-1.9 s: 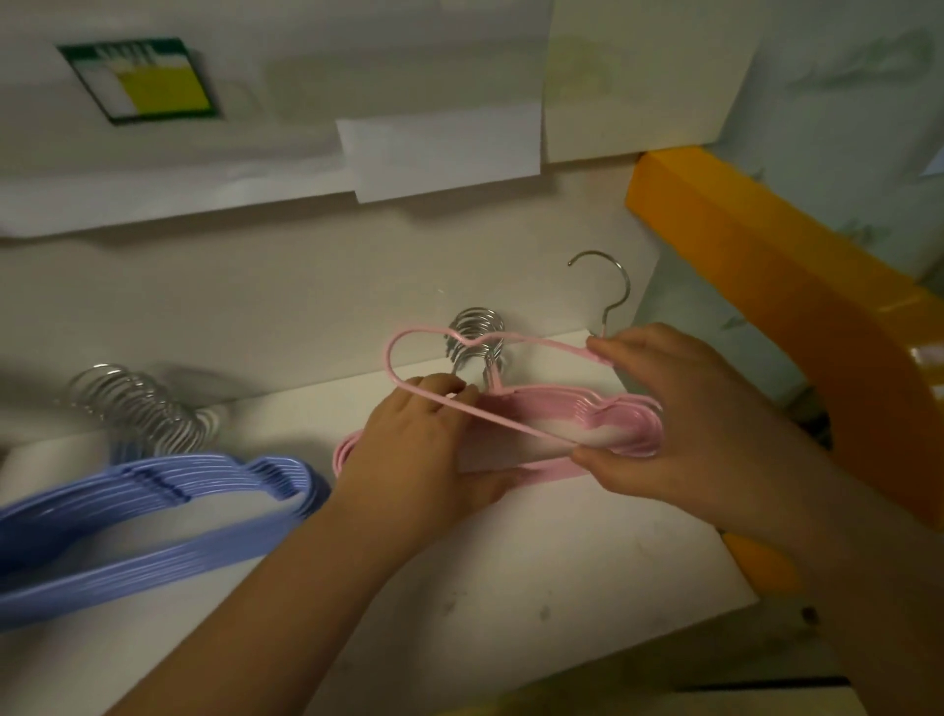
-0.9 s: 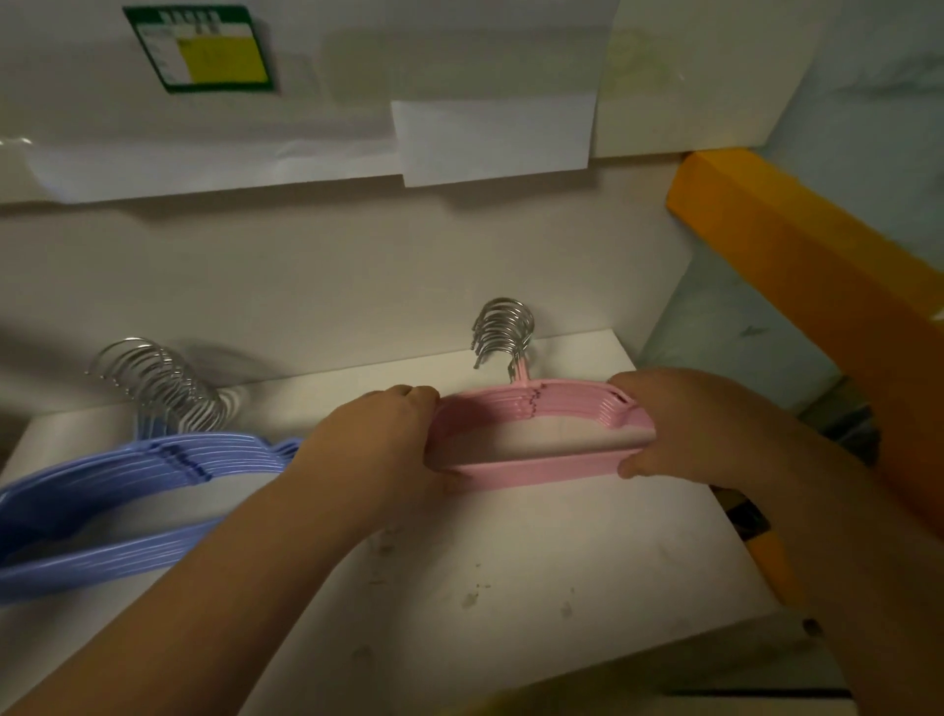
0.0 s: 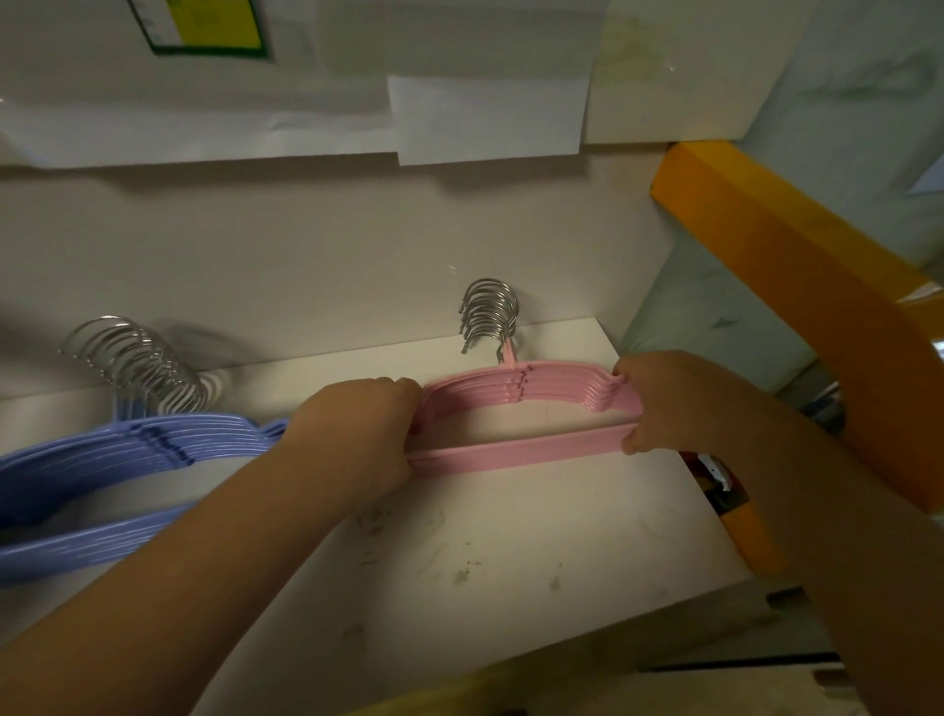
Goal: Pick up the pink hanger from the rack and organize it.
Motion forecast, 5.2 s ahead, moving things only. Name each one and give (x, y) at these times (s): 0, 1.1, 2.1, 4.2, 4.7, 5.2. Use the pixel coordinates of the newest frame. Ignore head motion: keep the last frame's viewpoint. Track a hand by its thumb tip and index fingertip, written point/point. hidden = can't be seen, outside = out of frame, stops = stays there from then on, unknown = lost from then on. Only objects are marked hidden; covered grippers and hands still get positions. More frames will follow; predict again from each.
left hand: (415, 441)/(405, 415) (425, 407)/(408, 375) (384, 400)/(381, 409) (412, 458)/(425, 440) unknown
right hand: (622, 449)/(618, 392) (646, 409)/(674, 343) (649, 394)/(661, 407) (602, 445)/(586, 417) (601, 420)/(592, 424) (591, 449)/(576, 414)

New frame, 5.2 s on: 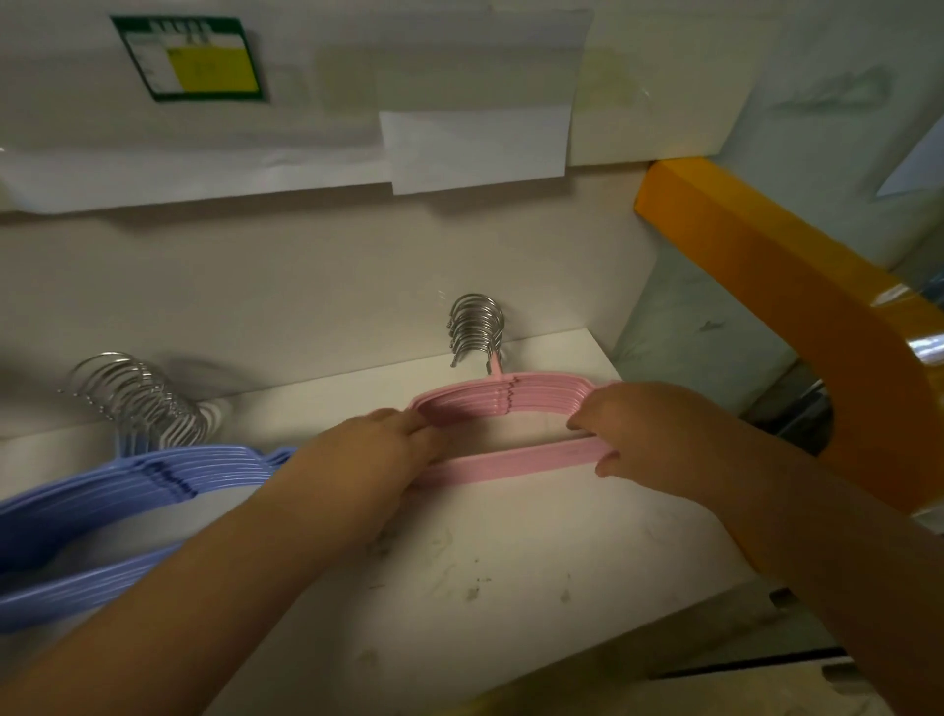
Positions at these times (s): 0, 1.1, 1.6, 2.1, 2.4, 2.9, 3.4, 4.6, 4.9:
stack of pink hangers: (504, 407) (507, 410) (511, 424) (519, 435) (520, 436) (520, 436) (527, 448) (511, 466) (511, 466)
stack of blue hangers: (147, 493) (147, 493) (147, 493) (147, 493) (147, 493) (147, 493) (147, 493) (144, 513) (152, 508)
left hand: (400, 487)/(436, 455) (393, 475)/(393, 427) (404, 510)/(396, 447) (420, 516)/(407, 461) (434, 515)/(443, 389) (429, 504)/(443, 401) (440, 523)/(452, 412) (14, 646)/(22, 521) (23, 627)/(15, 531)
right hand: (593, 459)/(576, 425) (612, 467)/(608, 402) (619, 472)/(613, 408) (627, 481)/(612, 412) (626, 484)/(617, 414) (625, 484)/(620, 415) (638, 497)/(629, 429) (281, 555)/(275, 466) (296, 552)/(290, 474)

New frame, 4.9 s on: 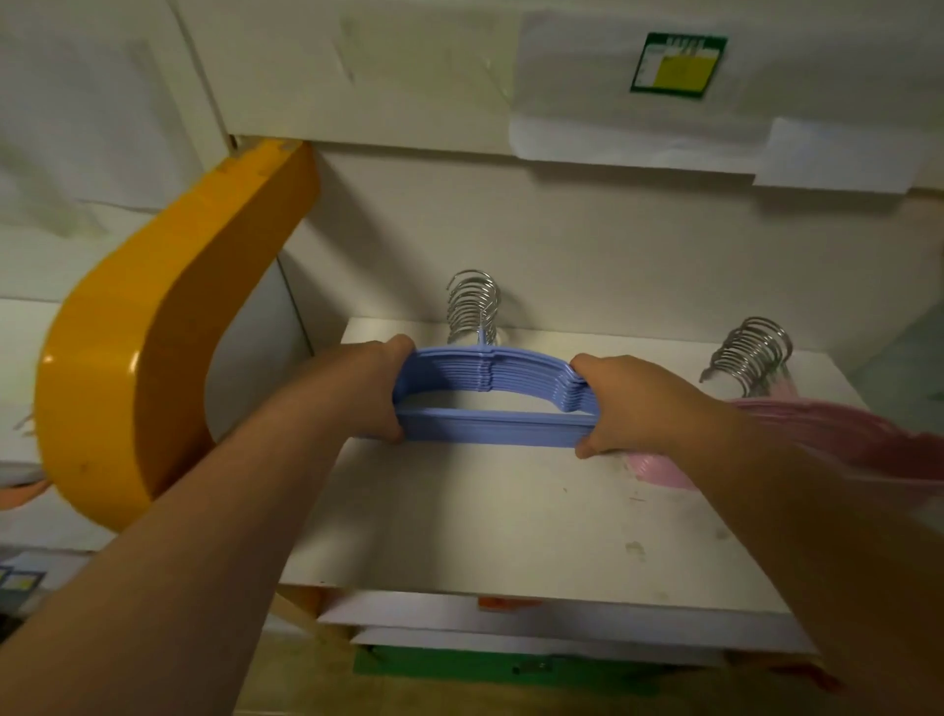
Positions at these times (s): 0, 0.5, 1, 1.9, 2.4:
stack of blue hangers: (487, 384) (487, 392) (488, 411) stops
left hand: (397, 437)/(403, 371) (393, 444)/(396, 383) (386, 464)/(388, 400) (368, 460)/(365, 406) (391, 456)/(392, 391)
right hand: (578, 451)/(579, 392) (583, 454)/(578, 395) (584, 473)/(581, 413) (589, 469)/(590, 419) (586, 473)/(582, 411)

